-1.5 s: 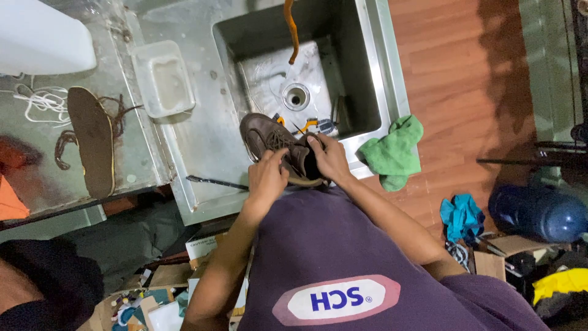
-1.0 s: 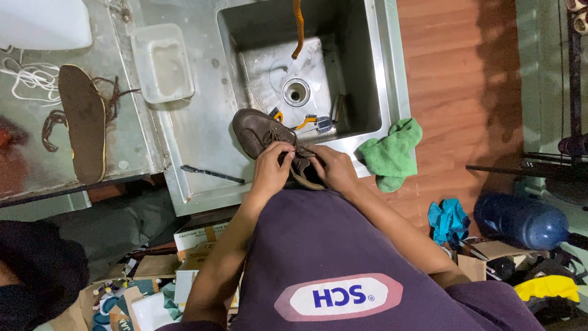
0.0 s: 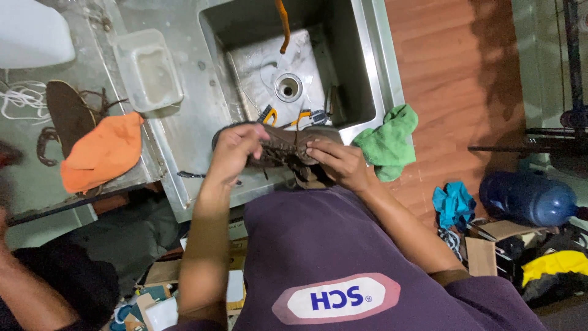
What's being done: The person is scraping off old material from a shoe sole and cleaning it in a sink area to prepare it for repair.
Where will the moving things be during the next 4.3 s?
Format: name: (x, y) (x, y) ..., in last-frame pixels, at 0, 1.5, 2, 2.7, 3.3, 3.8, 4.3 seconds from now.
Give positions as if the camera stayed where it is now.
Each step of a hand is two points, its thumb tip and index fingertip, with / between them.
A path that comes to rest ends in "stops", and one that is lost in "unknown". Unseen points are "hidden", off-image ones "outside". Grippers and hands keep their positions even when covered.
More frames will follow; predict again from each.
brown leather boot: (278, 149) (304, 117) (295, 152) (288, 159) (296, 166) (301, 161) (300, 163)
brown shoelace: (271, 154) (301, 117) (295, 149) (303, 156) (287, 157) (299, 153) (294, 156)
left hand: (257, 135)/(269, 135) (292, 151)/(295, 139) (302, 160)/(305, 161) (308, 161)/(303, 165) (245, 122)/(251, 119) (298, 152)/(296, 152) (272, 131)/(289, 127)
right hand: (317, 153)/(307, 153) (357, 122)/(358, 115) (324, 126)/(321, 123) (312, 156)/(321, 153) (305, 136)/(327, 148) (299, 128)/(324, 140) (313, 154)/(330, 165)

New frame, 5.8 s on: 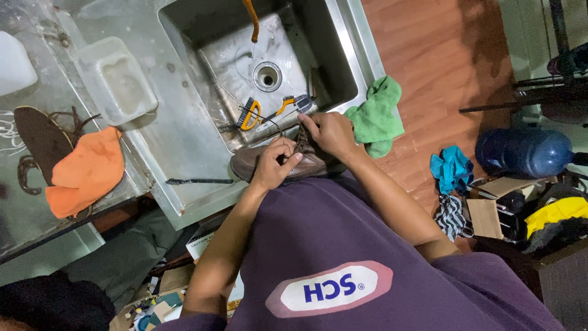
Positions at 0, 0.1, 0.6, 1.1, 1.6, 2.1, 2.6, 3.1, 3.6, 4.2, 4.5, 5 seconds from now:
brown leather boot: (296, 156) (295, 156) (300, 157) (288, 127) (287, 131) (301, 125) (286, 128) (272, 142) (262, 144) stops
brown shoelace: (292, 138) (293, 139) (294, 138) (271, 121) (263, 142) (226, 174) (264, 151) (269, 158) (260, 151) (262, 155) (261, 156) (259, 151)
left hand: (301, 153)/(283, 166) (300, 152)/(289, 161) (298, 151)/(296, 150) (298, 147)/(293, 137) (285, 206)/(293, 210) (123, 299)/(157, 279) (269, 126)/(229, 84) (248, 134)/(244, 132) (240, 144)/(234, 144) (241, 149)/(240, 140) (250, 151)/(250, 143) (252, 145)/(249, 145)
right hand: (302, 116)/(320, 134) (301, 121)/(320, 136) (301, 123)/(322, 131) (312, 81)/(343, 103) (322, 79)/(357, 99) (339, 79)/(374, 100) (322, 153)/(336, 110) (262, 127)/(257, 76) (270, 134)/(268, 132) (272, 141)/(269, 145) (267, 149)/(260, 139) (262, 141)/(254, 131)

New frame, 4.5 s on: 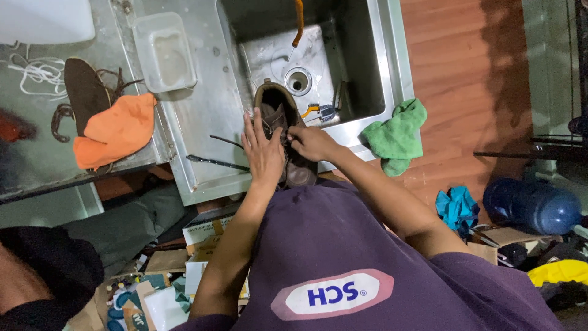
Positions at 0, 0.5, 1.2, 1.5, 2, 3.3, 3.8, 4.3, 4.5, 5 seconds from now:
brown shoelace: (286, 147) (284, 142) (284, 146) (278, 141) (277, 143) (245, 136) (285, 140) (293, 144) stops
left hand: (277, 140)/(278, 132) (278, 136)/(275, 136) (282, 149)/(277, 149) (267, 137)/(260, 149) (261, 152)/(266, 142) (178, 129)/(150, 118) (271, 117)/(242, 94) (277, 128)/(269, 94) (274, 129)/(267, 96) (270, 129)/(264, 96)
right hand: (293, 142)/(287, 131) (290, 133)/(284, 123) (302, 138)/(306, 137) (300, 139)/(305, 137) (298, 138)/(304, 135) (290, 132)/(288, 129) (294, 137)/(293, 135) (300, 136)/(305, 136) (319, 123)/(317, 130) (320, 141)/(315, 143)

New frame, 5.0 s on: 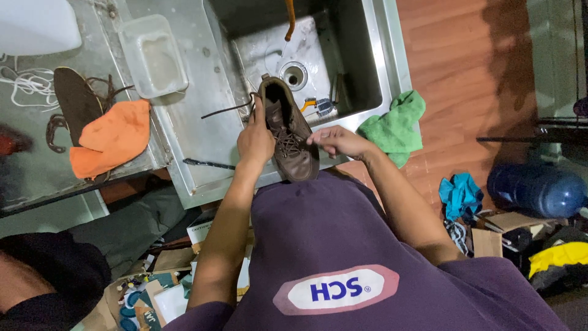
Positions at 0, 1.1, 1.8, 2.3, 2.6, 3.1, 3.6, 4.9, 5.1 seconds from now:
brown shoelace: (292, 143) (330, 123) (287, 148) (288, 146) (287, 154) (235, 169) (256, 149) (292, 159) (294, 156)
left hand: (265, 130)/(256, 97) (262, 129)/(255, 98) (270, 131)/(254, 103) (295, 143)/(294, 144) (308, 190)/(289, 197) (73, 227)/(116, 235) (288, 147)/(284, 136) (276, 125)/(260, 92) (270, 126)/(260, 90)
right hand: (316, 140)/(311, 142) (407, 87)/(456, 86) (280, 119)/(298, 85) (293, 113)/(294, 96) (295, 111)/(298, 96) (297, 115)/(297, 95) (293, 118)/(294, 98) (302, 195)/(294, 194) (338, 187)/(336, 191)

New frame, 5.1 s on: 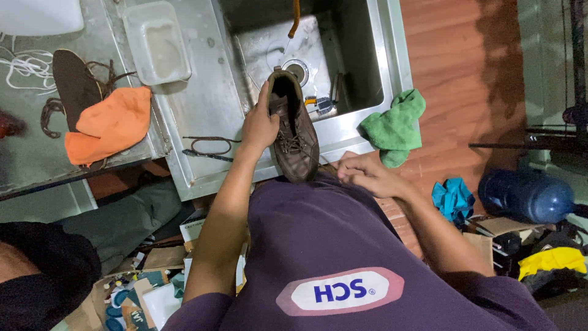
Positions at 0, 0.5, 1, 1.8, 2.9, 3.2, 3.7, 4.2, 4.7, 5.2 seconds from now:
brown shoelace: (299, 147) (310, 147) (324, 140) (309, 141) (310, 133) (299, 147) (287, 176) (241, 163) (225, 162) (277, 145)
left hand: (274, 118)/(266, 81) (273, 117)/(265, 84) (276, 116)/(259, 84) (295, 148)/(297, 146) (305, 183)/(299, 186) (314, 203)/(320, 202) (269, 232)/(272, 222) (187, 176)/(177, 164) (282, 127)/(260, 102) (274, 125)/(258, 100)
right hand: (342, 179)/(340, 183) (357, 186)/(350, 192) (415, 161)/(408, 167) (381, 127)/(390, 128) (373, 120)/(372, 121) (342, 101)/(358, 91) (293, 106)/(296, 86) (293, 109)/(294, 86) (299, 110)/(302, 89) (296, 142)/(294, 137)

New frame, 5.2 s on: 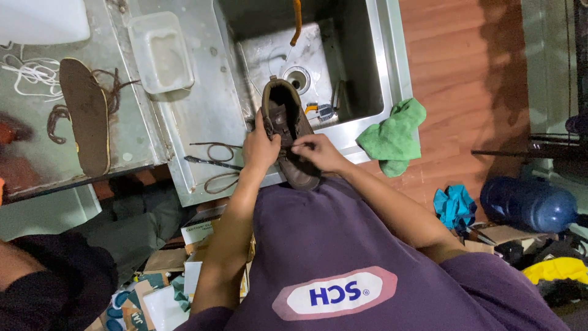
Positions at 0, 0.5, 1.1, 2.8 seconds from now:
brown shoelace: (276, 153) (289, 156) (327, 136) (253, 169)
left hand: (273, 134)/(258, 108) (274, 133)/(260, 108) (274, 135)/(261, 108) (191, 186)/(202, 194)
right hand: (295, 150)/(293, 146) (312, 157)/(312, 158) (432, 110)/(426, 114) (301, 128)/(308, 116)

